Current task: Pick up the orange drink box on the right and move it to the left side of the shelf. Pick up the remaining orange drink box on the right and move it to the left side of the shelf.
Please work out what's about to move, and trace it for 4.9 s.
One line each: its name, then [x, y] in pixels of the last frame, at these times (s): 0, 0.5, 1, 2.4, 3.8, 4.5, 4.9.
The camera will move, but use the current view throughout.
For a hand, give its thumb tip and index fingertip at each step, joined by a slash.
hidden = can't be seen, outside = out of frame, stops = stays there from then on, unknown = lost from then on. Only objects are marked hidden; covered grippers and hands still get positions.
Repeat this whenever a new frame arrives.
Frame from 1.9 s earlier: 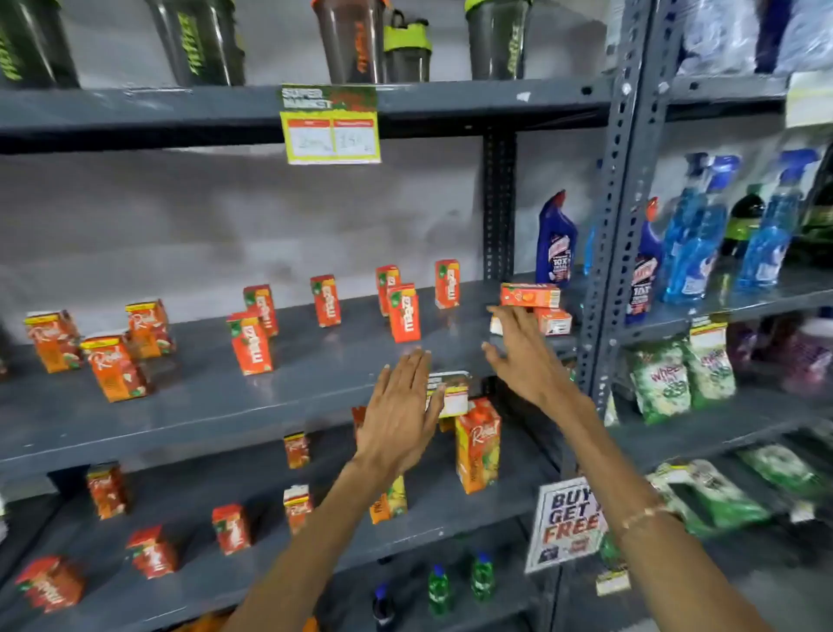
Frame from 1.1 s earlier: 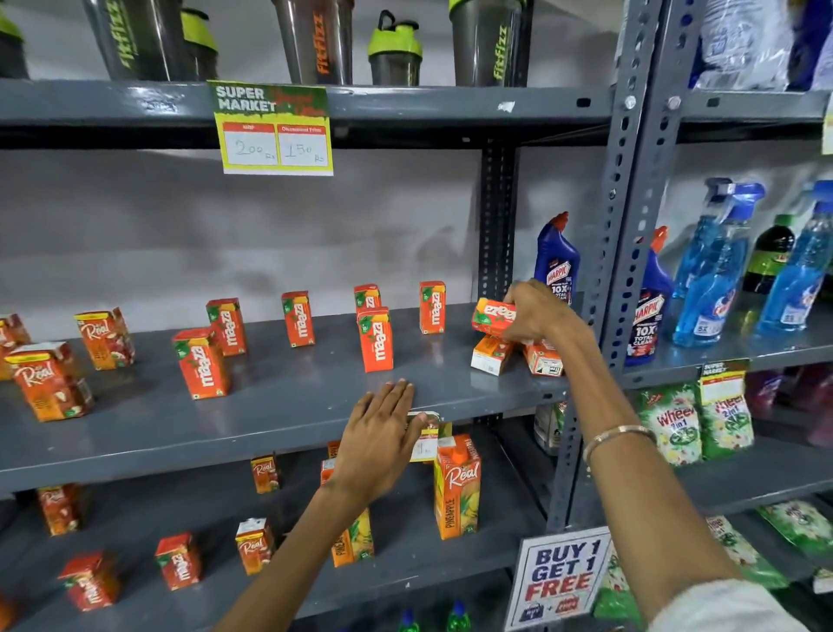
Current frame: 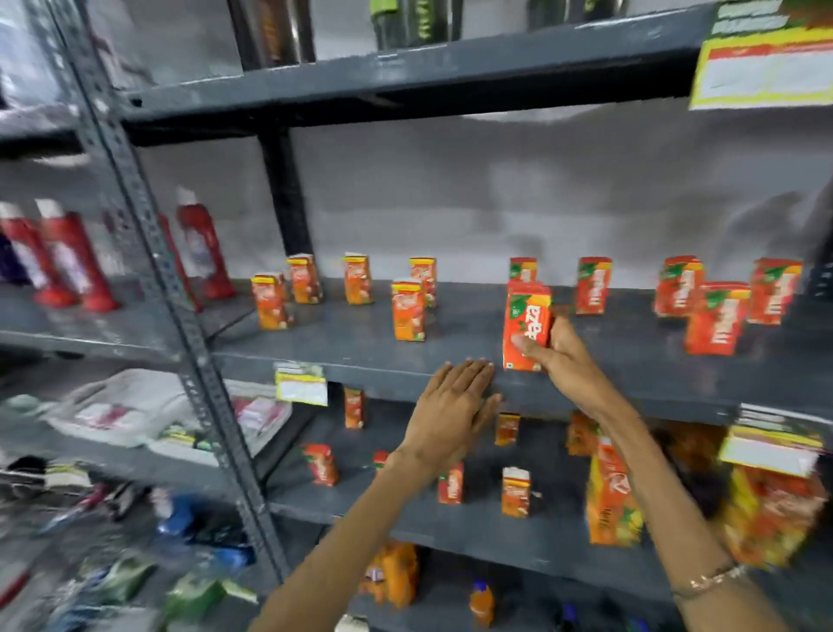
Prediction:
orange Maaza drink box: [526, 327] [563, 327] [603, 313] stops
orange Real juice box: outside outside outside outside [472, 325] [338, 306] [333, 306]
left hand: [495, 396]/[489, 369] [527, 397]/[521, 368] [559, 389]/[548, 363] [783, 420]/[752, 387] [411, 384]/[407, 360] [275, 370]/[291, 346] [285, 372]/[288, 341]
right hand: [515, 340]/[524, 319] [550, 331]/[568, 305] [592, 323]/[604, 300] outside [463, 340]/[478, 315] [317, 318]/[335, 303] [319, 330]/[349, 296]

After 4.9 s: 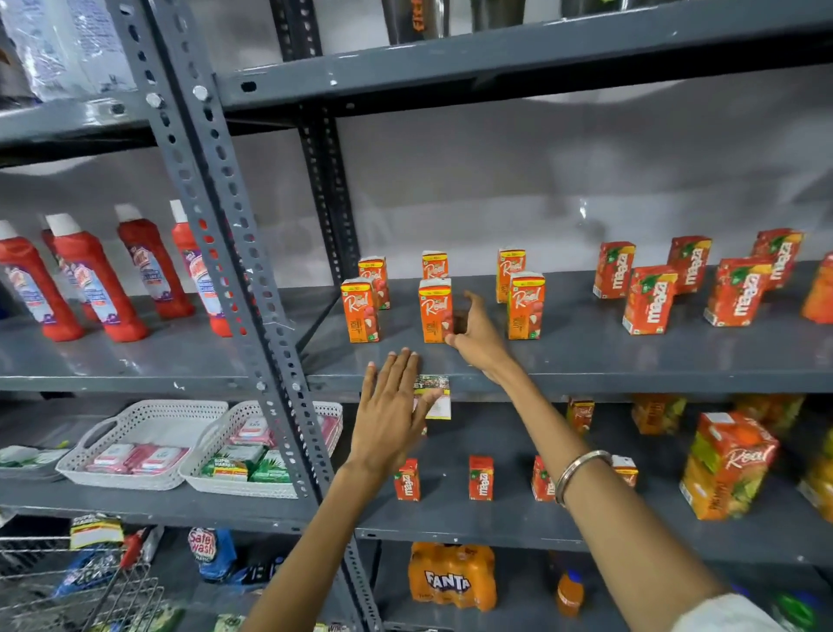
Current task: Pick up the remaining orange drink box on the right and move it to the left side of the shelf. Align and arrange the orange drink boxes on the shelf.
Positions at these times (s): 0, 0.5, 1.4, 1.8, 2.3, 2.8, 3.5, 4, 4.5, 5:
left hand: [435, 388]/[414, 353] [659, 405]/[622, 368] outside outside outside outside outside outside outside [754, 300]/[743, 300]
right hand: [444, 337]/[465, 297] [694, 346]/[674, 326] outside outside outside outside outside outside outside [785, 312]/[776, 292]

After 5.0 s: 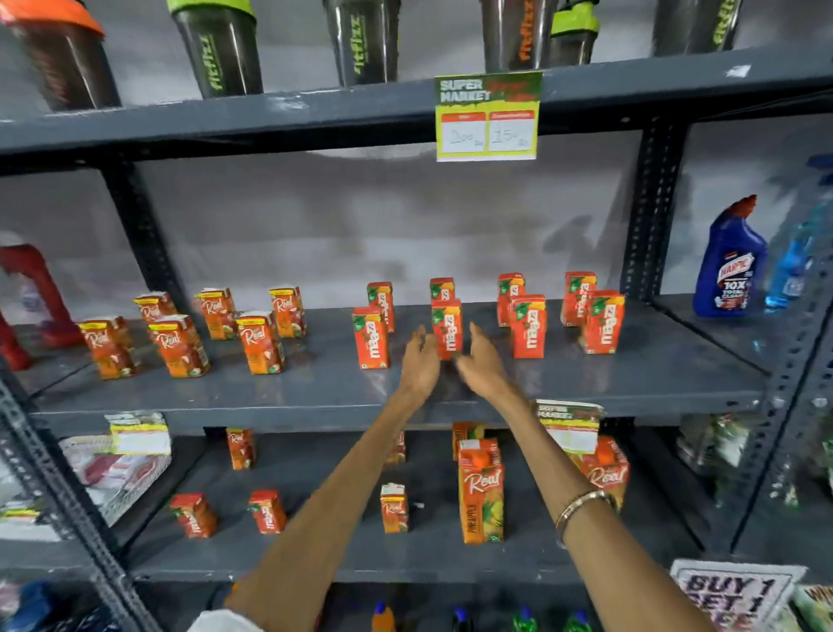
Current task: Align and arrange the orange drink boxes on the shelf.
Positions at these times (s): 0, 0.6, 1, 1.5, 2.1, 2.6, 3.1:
left hand: [432, 337]/[438, 336] [432, 336]/[447, 345] [407, 349]/[408, 328] [146, 372]/[146, 344] [155, 361]/[178, 367] [156, 358]/[183, 352] [157, 356]/[182, 350]
right hand: [451, 347]/[462, 329] [439, 359]/[439, 342] [443, 353]/[457, 317] [216, 373]/[219, 344] [175, 369]/[178, 354] [170, 381]/[177, 343] [168, 380]/[187, 333]

